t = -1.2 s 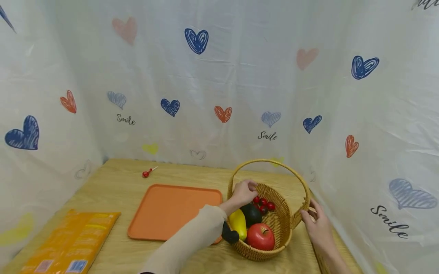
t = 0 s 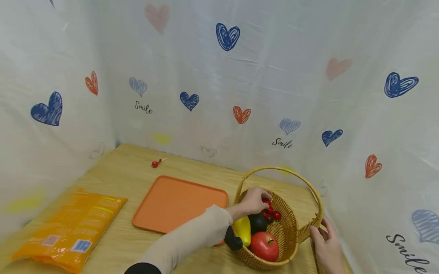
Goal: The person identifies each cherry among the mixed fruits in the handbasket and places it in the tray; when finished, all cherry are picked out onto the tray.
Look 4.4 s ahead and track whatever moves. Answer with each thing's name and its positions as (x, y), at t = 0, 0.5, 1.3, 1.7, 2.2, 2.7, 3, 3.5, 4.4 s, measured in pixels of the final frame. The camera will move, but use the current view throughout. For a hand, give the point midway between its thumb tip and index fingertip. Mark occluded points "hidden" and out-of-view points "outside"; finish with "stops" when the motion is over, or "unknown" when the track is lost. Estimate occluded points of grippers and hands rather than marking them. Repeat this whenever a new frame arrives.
red cherry: (267, 202) (232, 200) (219, 194) (216, 194) stops
left hand: (269, 205) (235, 202) (220, 196) (218, 195) (225, 194) (264, 205) (274, 206) (269, 198) (266, 207)

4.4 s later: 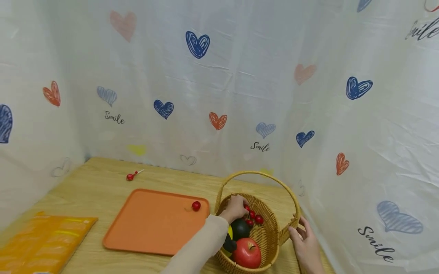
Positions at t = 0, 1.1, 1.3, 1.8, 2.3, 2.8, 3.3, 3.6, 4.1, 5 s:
red cherry: (247, 209) (242, 219) (226, 214) (182, 192) (168, 196) (166, 196) (160, 202) stops
left hand: (247, 211) (243, 221) (227, 215) (183, 194) (168, 198) (168, 196) (210, 208) (239, 217) (252, 214) (242, 221)

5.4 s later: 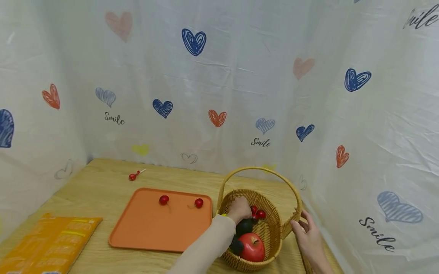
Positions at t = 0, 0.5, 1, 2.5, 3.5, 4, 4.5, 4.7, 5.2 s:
dark red cherry: hidden hidden (241, 218) (145, 190) (144, 197) stops
left hand: (247, 217) (250, 211) (242, 222) (144, 193) (177, 192) (212, 205) (244, 217) (255, 215) (260, 209)

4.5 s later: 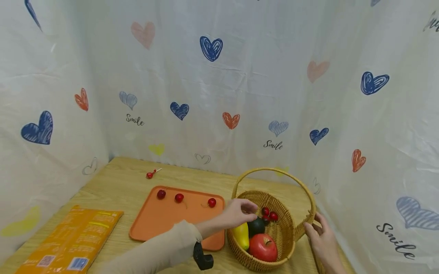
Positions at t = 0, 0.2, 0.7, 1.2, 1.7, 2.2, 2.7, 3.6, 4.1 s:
dark red cherry: (265, 219) (265, 219) (265, 219) (265, 219) (269, 215) (272, 211) (274, 216) (214, 211) (208, 227)
left hand: (257, 216) (268, 215) (273, 210) (273, 212) (269, 226) (274, 215) (274, 221) (216, 214) (208, 229)

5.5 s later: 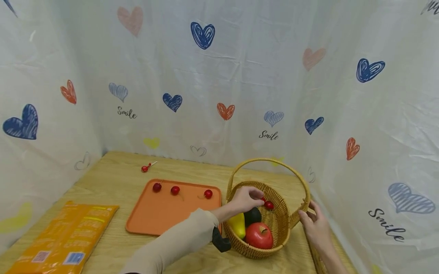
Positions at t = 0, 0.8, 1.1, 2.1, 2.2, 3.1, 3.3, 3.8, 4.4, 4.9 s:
red cherry: (262, 202) (262, 202) (262, 202) (264, 197) (263, 196) (251, 210) (235, 205) (196, 204) (167, 209) (173, 223)
left hand: (264, 203) (270, 194) (269, 197) (266, 201) (265, 200) (254, 214) (239, 208) (199, 205) (170, 211) (175, 204)

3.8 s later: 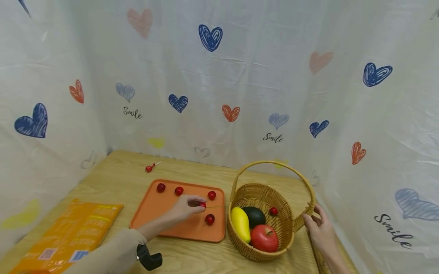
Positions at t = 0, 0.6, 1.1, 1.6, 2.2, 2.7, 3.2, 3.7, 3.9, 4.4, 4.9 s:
red cherry: (202, 205) (174, 209) (181, 223) stops
red cherry: (274, 212) (274, 212) (274, 212) (274, 212) (274, 212) (274, 212) hidden hidden hidden (271, 209) (252, 216)
left hand: (203, 206) (175, 212) (180, 205) (230, 201) (268, 212) (280, 206) (280, 209) (274, 213) (276, 215) (275, 213) (257, 220)

